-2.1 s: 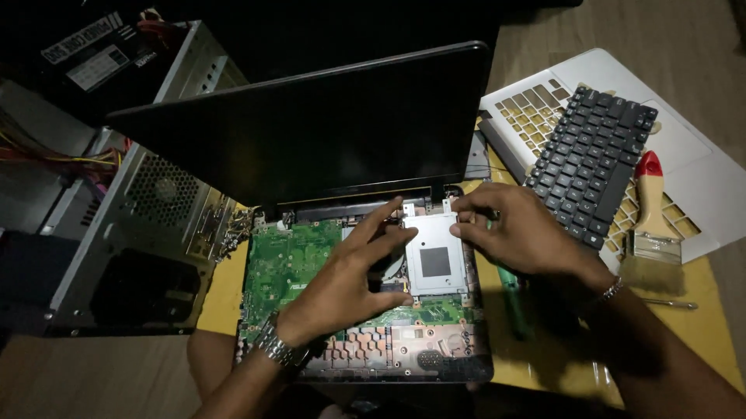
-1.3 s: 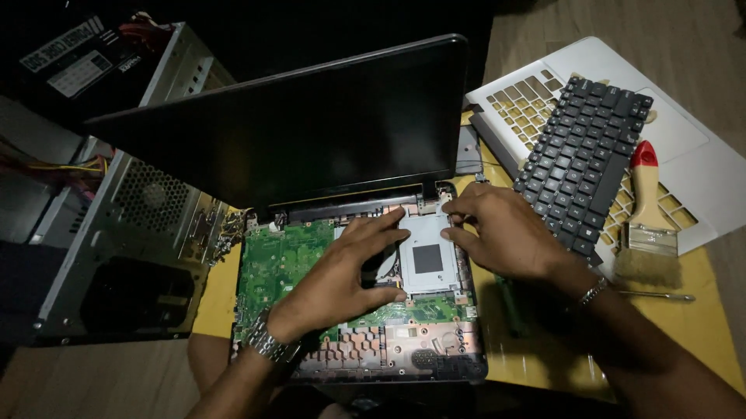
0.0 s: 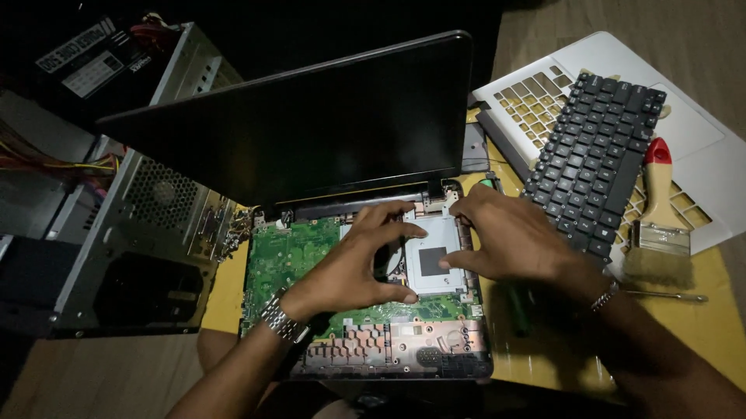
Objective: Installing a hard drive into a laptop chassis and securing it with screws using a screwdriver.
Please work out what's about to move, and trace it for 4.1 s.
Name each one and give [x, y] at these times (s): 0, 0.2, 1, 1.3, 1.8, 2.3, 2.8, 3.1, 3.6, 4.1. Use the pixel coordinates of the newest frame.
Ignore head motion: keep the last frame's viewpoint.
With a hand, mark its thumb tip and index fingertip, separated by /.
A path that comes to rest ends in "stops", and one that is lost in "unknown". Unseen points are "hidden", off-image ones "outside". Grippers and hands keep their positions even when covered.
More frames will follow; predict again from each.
left hand: [416, 305]/[422, 236] [417, 302]/[425, 232] [414, 296]/[425, 222] [415, 303]/[425, 229] [416, 301]/[429, 217] [416, 300]/[427, 218] [416, 298]/[423, 218] [416, 303]/[424, 225] [417, 303]/[423, 233] [415, 297]/[425, 225]
right hand: [448, 264]/[455, 218] [449, 260]/[456, 213] [448, 255]/[454, 213] [450, 260]/[456, 217] [443, 245]/[457, 210] [447, 231]/[457, 209] [451, 226]/[451, 208] [452, 230]/[450, 215] [451, 243]/[449, 216] [447, 245]/[451, 207]

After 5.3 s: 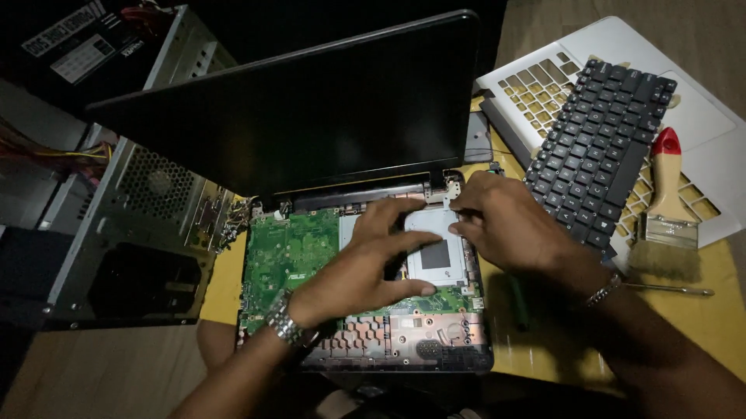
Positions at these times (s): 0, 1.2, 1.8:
left hand: [432, 295]/[439, 239] [424, 337]/[410, 284] [426, 319]/[410, 283]
right hand: [457, 230]/[454, 219] [436, 248]/[439, 207] [443, 251]/[438, 208]

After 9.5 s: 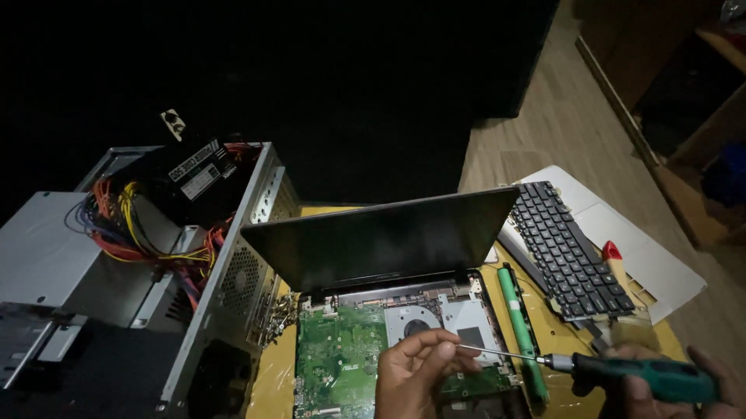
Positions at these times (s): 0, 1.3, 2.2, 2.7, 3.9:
green-handled screwdriver: [600, 368] [616, 372] [586, 365] [578, 363] [633, 387]
left hand: [455, 344]/[460, 340] outside/[482, 353] outside/[481, 351] outside/[481, 354] [480, 380]/[485, 387]
right hand: [623, 369]/[671, 356] [640, 373]/[707, 341] [598, 370]/[653, 332] [589, 370]/[643, 329] [671, 383]/[744, 345]

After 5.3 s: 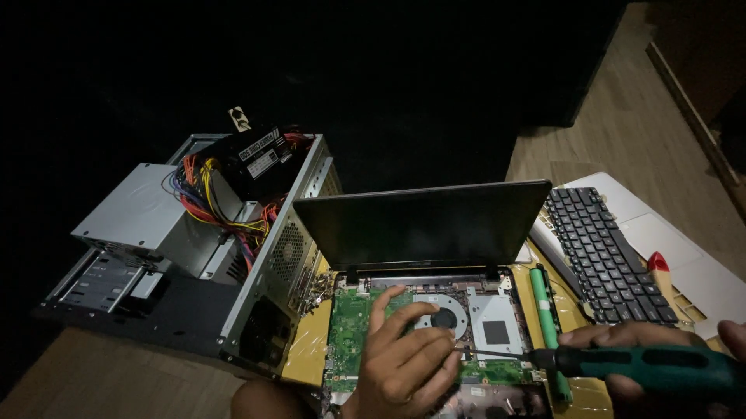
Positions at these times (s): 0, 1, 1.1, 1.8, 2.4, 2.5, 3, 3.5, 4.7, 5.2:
green-handled screwdriver: [600, 362] [585, 327] [585, 326] [588, 331] [586, 331] [583, 326] [588, 317] [584, 322] [507, 255] [506, 257]
left hand: [461, 353]/[454, 349] [462, 341]/[453, 336] [461, 341]/[453, 336] [456, 338]/[451, 337] [461, 343]/[452, 335] [464, 347]/[454, 336] [460, 357]/[454, 346] [468, 349]/[461, 341] [499, 386]/[478, 311] [502, 385]/[476, 312]
right hand: [707, 312]/[598, 344] [601, 338]/[679, 277] [593, 335]/[671, 278] [614, 336]/[691, 273] [604, 334]/[687, 277] [600, 327]/[682, 276] [608, 304]/[681, 263] [640, 297]/[689, 254] [502, 269]/[531, 224] [501, 270]/[529, 226]

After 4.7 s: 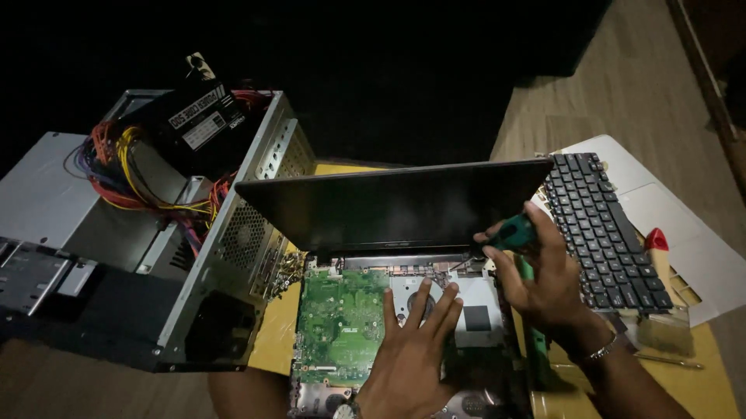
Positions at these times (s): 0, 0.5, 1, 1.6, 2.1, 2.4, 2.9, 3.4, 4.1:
green-handled screwdriver: [497, 242] [495, 244] [488, 248] [450, 245] [464, 247] stops
left hand: [480, 380]/[461, 298] [483, 382]/[459, 299] [483, 391]/[458, 301] [433, 392]/[463, 302] [449, 378]/[462, 300] [441, 372]/[462, 302] [445, 379]/[462, 301] [457, 377]/[463, 300] [471, 382]/[461, 300]
right hand: [490, 256]/[527, 208] [489, 256]/[524, 211] [481, 261]/[512, 217] [445, 254]/[448, 205] [453, 251]/[457, 206] [463, 247]/[461, 202] [466, 251]/[462, 209] [458, 259]/[462, 213] [463, 254]/[463, 214]

